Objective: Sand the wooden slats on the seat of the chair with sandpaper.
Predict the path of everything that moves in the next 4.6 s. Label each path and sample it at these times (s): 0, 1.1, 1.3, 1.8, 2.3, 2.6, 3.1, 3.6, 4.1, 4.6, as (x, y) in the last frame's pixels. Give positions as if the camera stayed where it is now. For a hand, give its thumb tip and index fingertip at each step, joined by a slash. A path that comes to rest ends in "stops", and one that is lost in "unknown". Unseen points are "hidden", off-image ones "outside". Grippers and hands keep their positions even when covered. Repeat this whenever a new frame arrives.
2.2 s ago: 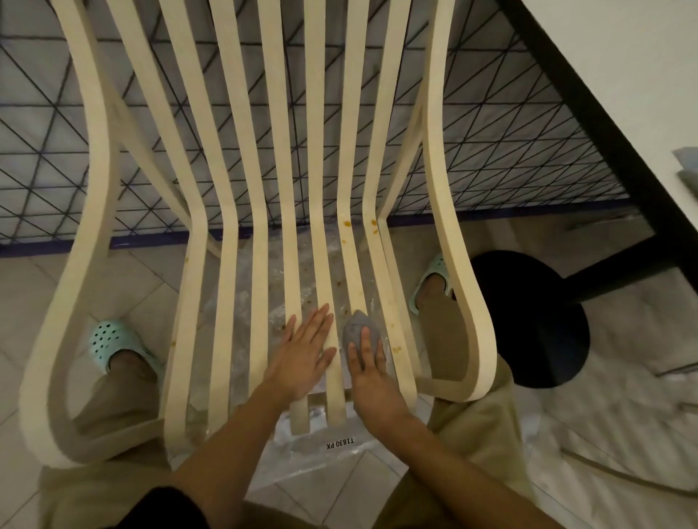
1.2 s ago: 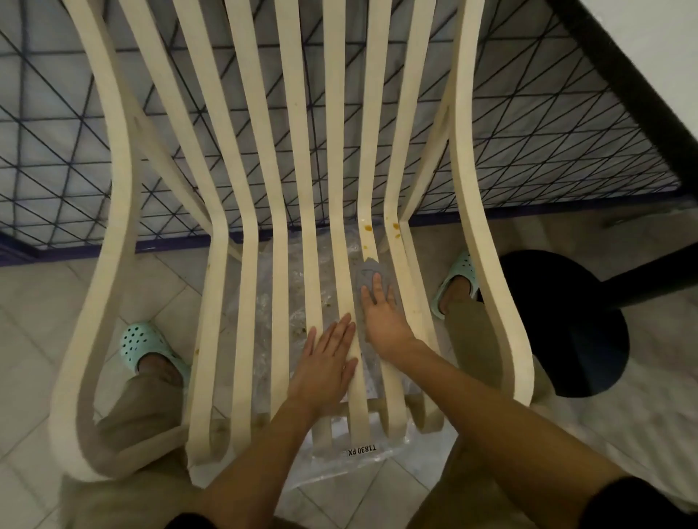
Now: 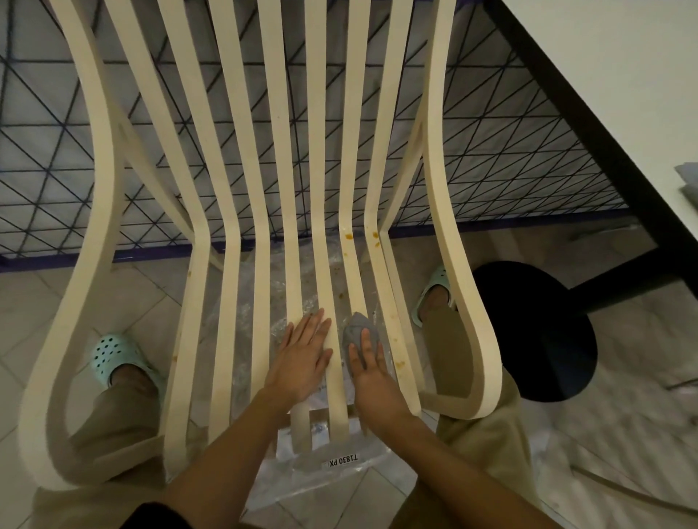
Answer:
small grey sanding cloth: (361, 334) (346, 238) (348, 254) (361, 325) (362, 341) (356, 305) (347, 248) (344, 220) (347, 232) (353, 284)
left hand: (330, 346)/(327, 315) (329, 307)/(325, 283) (329, 322)/(322, 295) (330, 370)/(321, 352) (334, 362)/(326, 332) (330, 330)/(324, 300) (327, 326)/(322, 301) (328, 325)/(322, 299) (327, 327)/(322, 301) (333, 360)/(324, 339)
right hand: (362, 383)/(355, 333) (346, 273)/(340, 240) (350, 295)/(343, 256) (360, 375)/(356, 326) (364, 393)/(354, 342) (354, 353)/(352, 304) (348, 281)/(344, 247) (342, 251)/(341, 219) (347, 262)/(343, 232) (347, 337)/(350, 288)

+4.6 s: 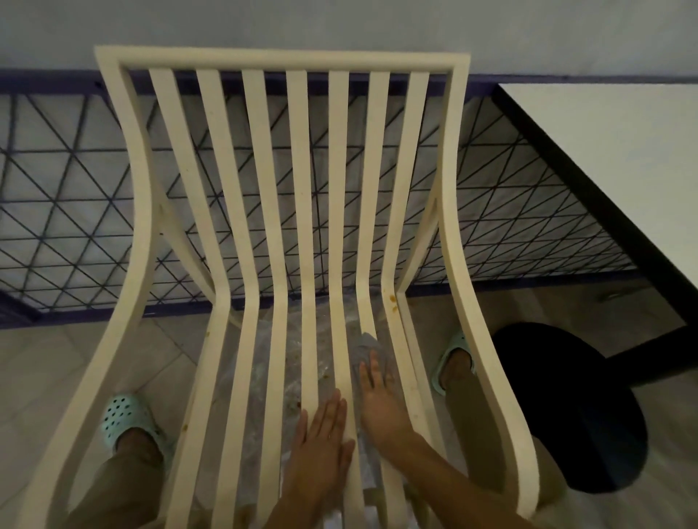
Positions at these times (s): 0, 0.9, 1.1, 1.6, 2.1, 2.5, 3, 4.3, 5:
small grey sanding cloth: (370, 352) (379, 421) (375, 392) (361, 303) (365, 317) (375, 378) (383, 442) (417, 405) (422, 434)
left hand: (349, 439)/(339, 412) (352, 451)/(341, 417) (350, 425)/(346, 389) (346, 380)/(339, 353) (345, 386)/(339, 358) (356, 443)/(345, 411) (361, 480)/(348, 425) (371, 430)/(379, 396) (373, 445)/(378, 400)
right hand: (364, 411)/(367, 357) (381, 478)/(371, 421) (376, 436)/(368, 389) (363, 334)/(356, 305) (368, 357)/(360, 320) (373, 428)/(371, 377) (387, 498)/(375, 440) (410, 424)/(415, 398) (420, 425)/(428, 417)

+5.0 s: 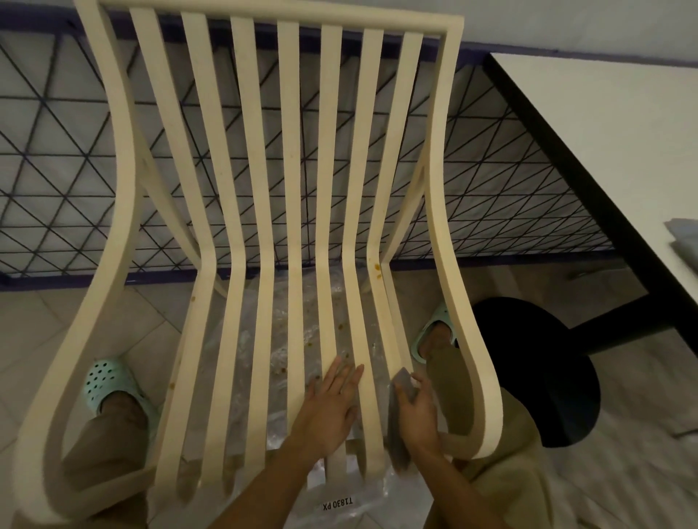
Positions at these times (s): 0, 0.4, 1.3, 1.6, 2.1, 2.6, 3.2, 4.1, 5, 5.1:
small grey sanding cloth: (401, 390) (403, 392) (385, 305) (376, 272) (372, 265) (388, 329) (400, 373) (374, 270) (398, 377) (398, 375)
left hand: (356, 400)/(361, 360) (357, 395)/(358, 361) (349, 333)/(356, 309) (352, 336)/(356, 307) (352, 337)/(357, 308) (358, 408)/(352, 374) (347, 389)/(344, 355) (339, 345)/(333, 318) (346, 378)/(335, 351) (344, 374)/(336, 349)
right hand: (400, 382)/(407, 376) (403, 381)/(399, 394) (382, 298)/(383, 310) (373, 268)/(375, 276) (368, 283)/(382, 256) (369, 354)/(389, 315) (378, 384)/(402, 353) (371, 289)/(378, 257) (388, 403)/(403, 362) (388, 398)/(406, 359)

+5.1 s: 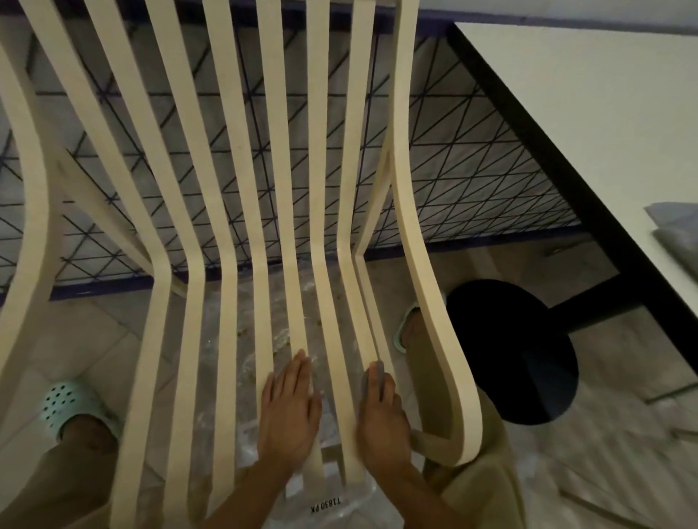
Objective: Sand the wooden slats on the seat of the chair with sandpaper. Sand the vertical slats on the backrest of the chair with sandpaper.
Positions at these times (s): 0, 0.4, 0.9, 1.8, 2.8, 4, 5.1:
small grey sanding cloth: (375, 378) (358, 320) (343, 262) (259, 362) (97, 159) (11, 69) (64, 143)
left hand: (317, 386)/(308, 357) (312, 356)/(306, 329) (313, 353)/(309, 329) (265, 365)/(259, 343) (84, 140)/(76, 126) outside (34, 117)/(54, 104)
right hand: (367, 404)/(382, 361) (355, 342)/(367, 304) (339, 271)/(357, 248) (253, 338)/(233, 349) (250, 293)/(262, 286) outside/(177, 20) outside/(185, 15)

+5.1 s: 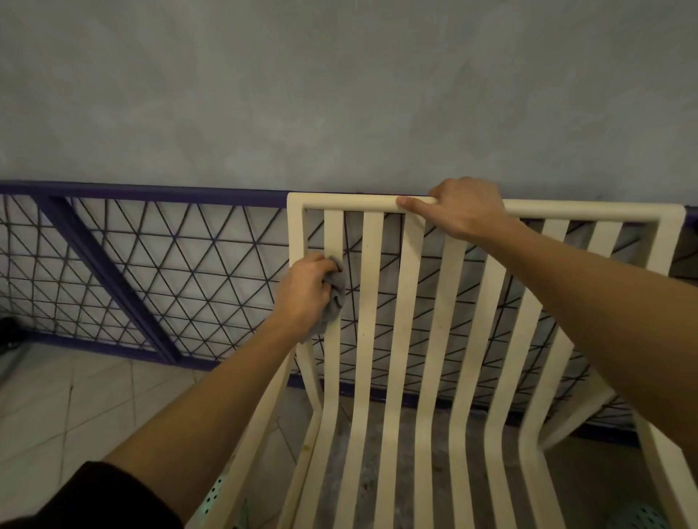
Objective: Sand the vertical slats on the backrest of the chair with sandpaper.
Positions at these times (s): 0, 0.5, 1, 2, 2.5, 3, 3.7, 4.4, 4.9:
small grey sanding cloth: (332, 294) (341, 272) (339, 374) (373, 289) (362, 359) (370, 258) (360, 330) (355, 412) (369, 266)
left hand: (322, 277)/(335, 269) (332, 253)/(339, 240) (337, 342)/(344, 336) (374, 277)/(374, 266) (356, 348)/(364, 342) (367, 241)/(369, 232) (360, 318)/(364, 312) (352, 395)/(358, 396) (367, 244)/(369, 233)

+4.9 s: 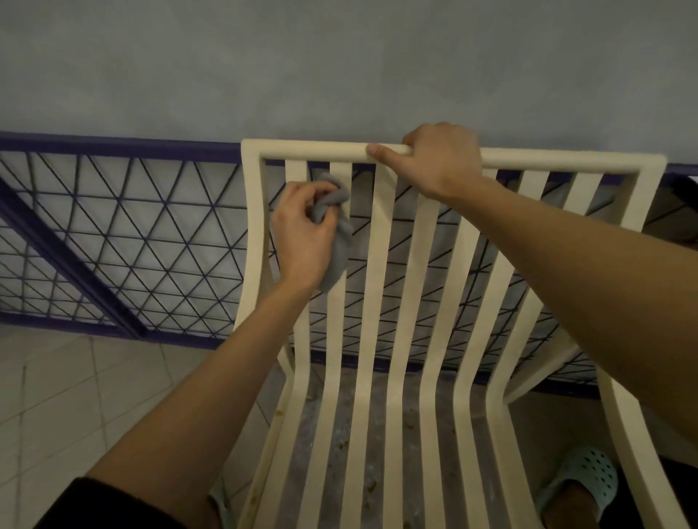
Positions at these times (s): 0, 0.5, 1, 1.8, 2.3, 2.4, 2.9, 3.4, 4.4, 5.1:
small grey sanding cloth: (335, 229) (384, 217) (386, 212) (368, 314) (362, 361) (364, 371) (374, 322) (394, 197) (369, 317) (437, 209)
left hand: (333, 204)/(334, 191) (380, 196)/(373, 181) (384, 192)/(379, 181) (366, 299)/(375, 292) (363, 359)/(366, 357) (365, 368)/(366, 365) (372, 302)/(370, 291) (393, 180)/(384, 162) (372, 301)/(374, 297) (443, 195)/(444, 185)
right hand: (371, 144)/(415, 167) (391, 133)/(409, 159) (383, 132)/(411, 167) (381, 136)/(412, 167) (381, 135)/(414, 165) (382, 134)/(413, 165) (380, 133)/(412, 165) (386, 125)/(413, 163) (411, 132)/(422, 152) (463, 136)/(478, 168)

